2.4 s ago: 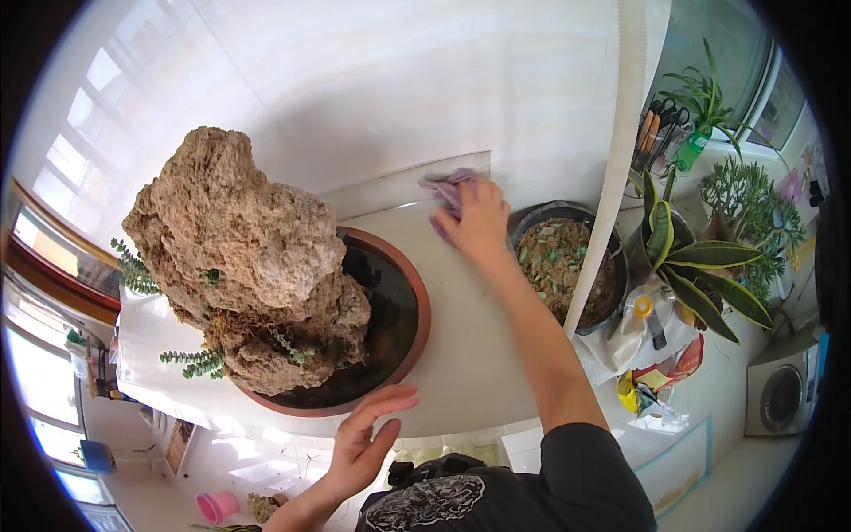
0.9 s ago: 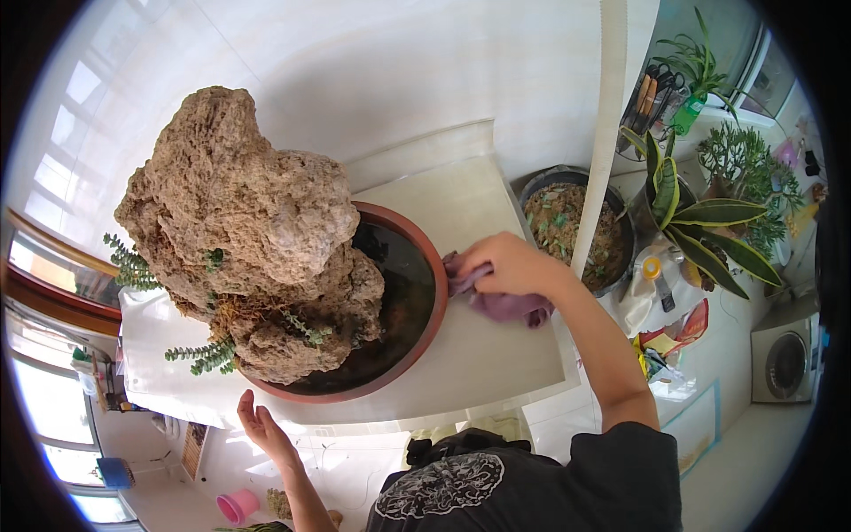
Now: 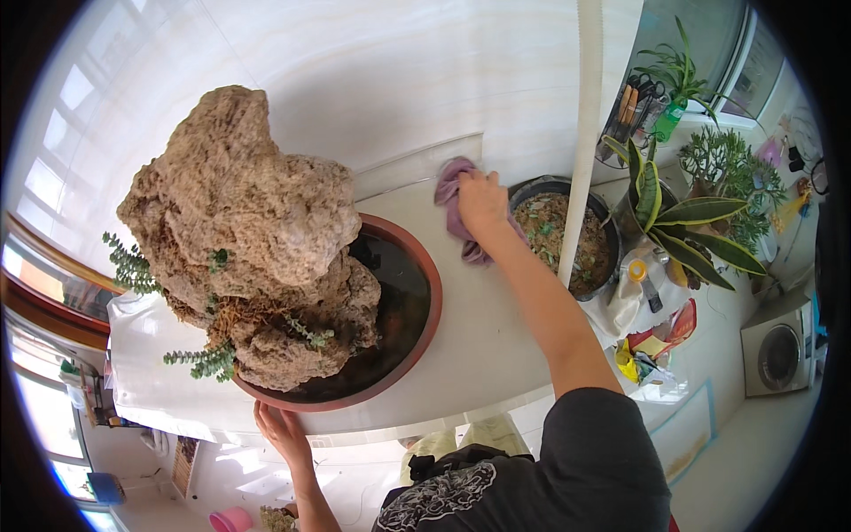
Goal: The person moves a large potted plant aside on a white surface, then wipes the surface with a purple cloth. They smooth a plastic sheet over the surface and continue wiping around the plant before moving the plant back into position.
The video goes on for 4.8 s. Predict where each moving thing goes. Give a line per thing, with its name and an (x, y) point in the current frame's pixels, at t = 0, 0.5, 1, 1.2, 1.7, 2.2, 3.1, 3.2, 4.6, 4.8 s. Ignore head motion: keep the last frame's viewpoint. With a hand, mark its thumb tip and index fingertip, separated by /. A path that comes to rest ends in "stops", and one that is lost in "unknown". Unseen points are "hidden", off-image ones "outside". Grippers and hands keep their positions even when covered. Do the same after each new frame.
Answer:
purple cloth: (456, 202) (428, 194) (461, 197) (453, 224) (455, 211) (483, 292) (452, 399) (448, 402) (372, 429) (490, 359)
left hand: (282, 407)/(265, 397) (283, 409)/(260, 399) (282, 404)/(266, 397) (281, 406)/(266, 397) (279, 402)/(264, 393) (277, 401)/(264, 391) (288, 392)/(270, 384) (287, 392)/(269, 384) (268, 394)/(262, 378) (253, 419)/(243, 402)
right hand: (462, 194)/(458, 186) (369, 217)/(356, 216) (464, 191)/(459, 179) (456, 249)/(447, 234) (451, 214)/(438, 202) (483, 272)/(458, 256) (465, 418)/(439, 414) (474, 406)/(443, 398) (399, 432)/(374, 425) (494, 371)/(477, 347)

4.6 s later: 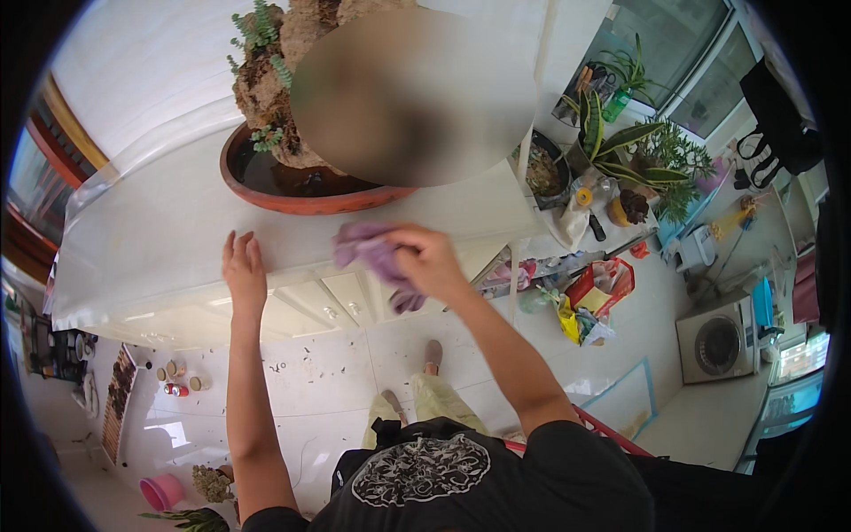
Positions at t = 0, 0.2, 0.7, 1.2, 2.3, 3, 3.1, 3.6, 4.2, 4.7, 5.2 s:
purple cloth: (375, 257) (482, 206) (335, 245) (244, 243) (141, 239) (178, 225) stops
clear plastic sheet: (199, 223) (199, 223) (199, 223) (199, 223) (199, 223) (199, 223) (199, 223) (199, 223) (151, 261) (144, 261) (142, 263)
left hand: (253, 245)/(248, 232) (224, 282)/(217, 262) (222, 288)/(212, 268) (180, 404)/(171, 392) (125, 378)/(120, 374) (92, 320)/(90, 327) (92, 321)/(89, 329) (73, 239)/(70, 232) (90, 169)/(90, 178) (93, 159)/(94, 164) (97, 159)/(98, 167)
right hand: (408, 249)/(385, 239) (489, 207)/(476, 186) (342, 273)/(326, 258) (248, 231)/(232, 215) (141, 230)/(129, 222) (122, 284)/(119, 276) (121, 281)/(118, 274) (107, 212)/(103, 204) (105, 182)/(104, 174) (100, 173)/(97, 170) (116, 226)/(118, 205)

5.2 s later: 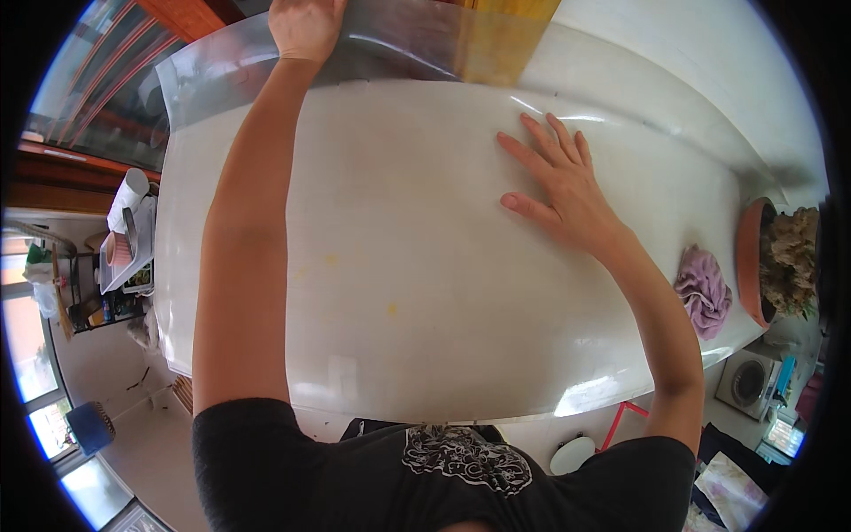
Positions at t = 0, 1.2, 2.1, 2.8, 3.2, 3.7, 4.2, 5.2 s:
clear plastic sheet: (439, 233) (469, 190) (454, 182) (420, 190) (451, 197) (522, 187) stops
left hand: outside/(328, 3) (485, 383)/(484, 323) (499, 377)/(492, 323) (164, 230)/(163, 242) (157, 211)/(159, 233) (420, 242)/(444, 227) (620, 321)/(636, 280) (619, 333)/(636, 292)
right hand: (507, 198)/(507, 143) (475, 282)/(465, 236) (582, 370)/(573, 361) (584, 378)/(577, 365) (575, 386)/(569, 372) (567, 390)/(567, 379) (580, 420)/(589, 396) (701, 305)/(711, 281)

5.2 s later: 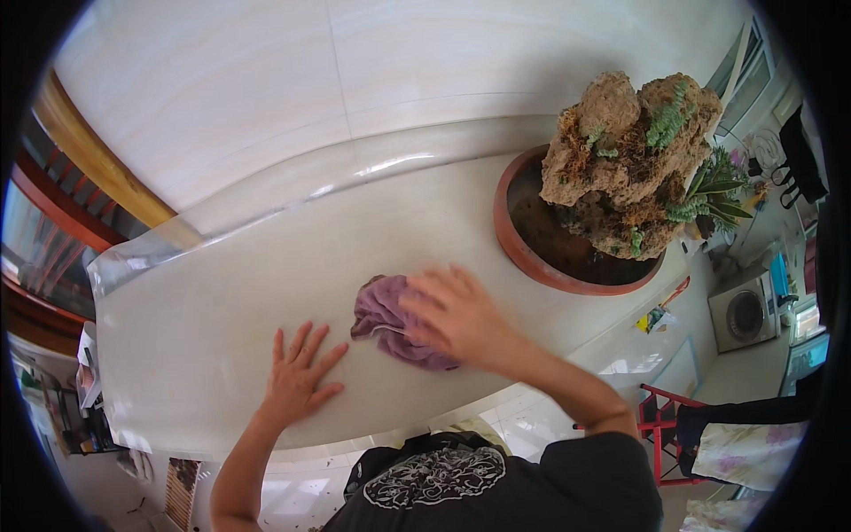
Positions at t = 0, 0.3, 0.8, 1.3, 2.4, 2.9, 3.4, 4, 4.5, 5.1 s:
purple cloth: (396, 321) (386, 305) (406, 309) stops
clear plastic sheet: (339, 286) (339, 286) (339, 286) (339, 286) (339, 286) (332, 297) (332, 314) (325, 328) (325, 327) (321, 314)
left hand: (343, 387)/(344, 347) (338, 352)/(343, 324) (468, 251)/(456, 232) (467, 245)/(443, 229) (265, 234)/(254, 216) (262, 164)/(267, 176) (279, 173)/(273, 190) (287, 198)/(281, 213) (270, 180)/(275, 206) (266, 164)/(273, 185)
right hand: (419, 332)/(407, 303) (406, 348)/(392, 318) (601, 323)/(606, 306) (670, 275)/(672, 266) (523, 317)/(519, 305) (509, 259)/(505, 238) (511, 265)/(540, 268) (509, 256)/(535, 262) (507, 256)/(536, 263) (511, 265)/(538, 267)

